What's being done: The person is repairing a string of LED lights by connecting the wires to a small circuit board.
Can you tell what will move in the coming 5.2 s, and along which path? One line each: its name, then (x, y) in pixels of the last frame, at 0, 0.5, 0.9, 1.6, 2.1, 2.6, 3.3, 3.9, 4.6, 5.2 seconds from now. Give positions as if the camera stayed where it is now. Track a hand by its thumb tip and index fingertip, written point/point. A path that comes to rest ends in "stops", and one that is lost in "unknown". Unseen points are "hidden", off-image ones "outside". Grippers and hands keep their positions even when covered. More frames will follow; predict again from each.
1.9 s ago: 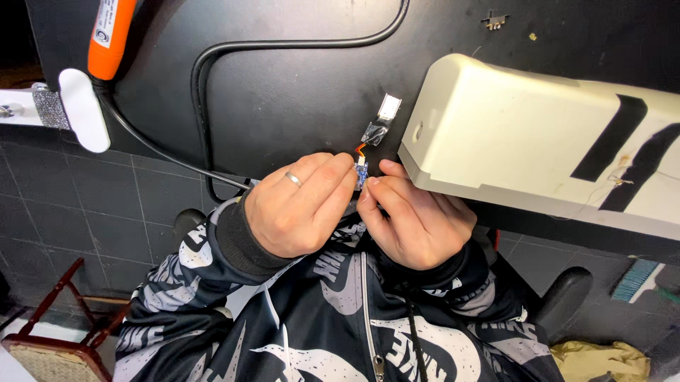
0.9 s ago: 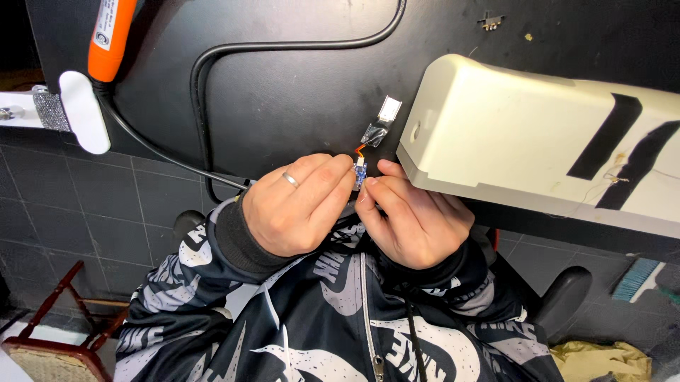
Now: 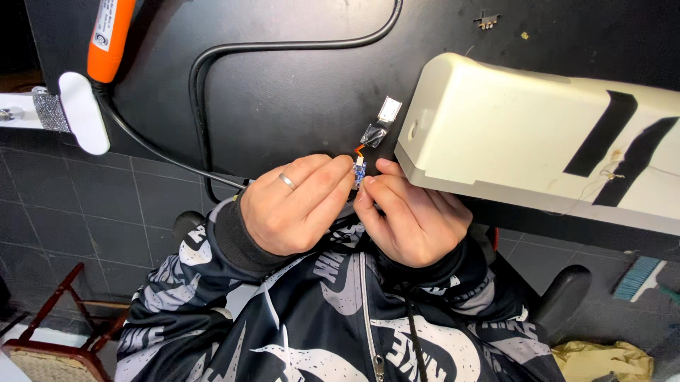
thin wire LED string lights: (607, 174) (605, 175) (606, 174) (607, 174) (606, 174) (602, 173) (503, 204) stops
left hand: (350, 178)/(360, 176) (350, 179)/(360, 178) (349, 178)/(359, 177) (352, 178)/(350, 176) (351, 175)/(347, 175) (355, 175)/(350, 175) (357, 182)/(355, 180) (358, 178)/(359, 178) (360, 179)/(362, 178) (356, 190)/(353, 188)

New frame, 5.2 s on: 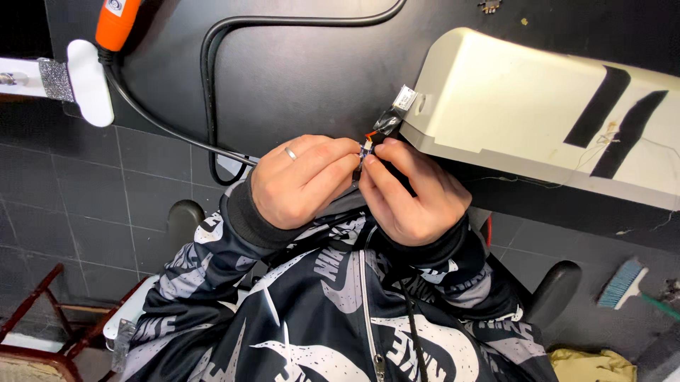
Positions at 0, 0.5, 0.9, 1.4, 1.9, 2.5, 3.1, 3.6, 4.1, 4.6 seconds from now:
left hand: (363, 162)/(359, 162) (354, 164)/(359, 160) (352, 158)/(361, 159) (354, 156)/(361, 157) (356, 152)/(362, 155) (361, 144)/(364, 152) (361, 142)/(363, 152) (365, 143)/(362, 150) (366, 150)/(361, 151) (368, 151)/(363, 155)
right hand: (372, 156)/(368, 162) (366, 160)/(366, 167) (368, 158)/(368, 169) (380, 157)/(375, 167) (380, 155)/(376, 168) (378, 156)/(373, 166) (375, 156)/(373, 166) (381, 156)/(377, 165) (382, 159)/(381, 165) (385, 163)/(386, 170)

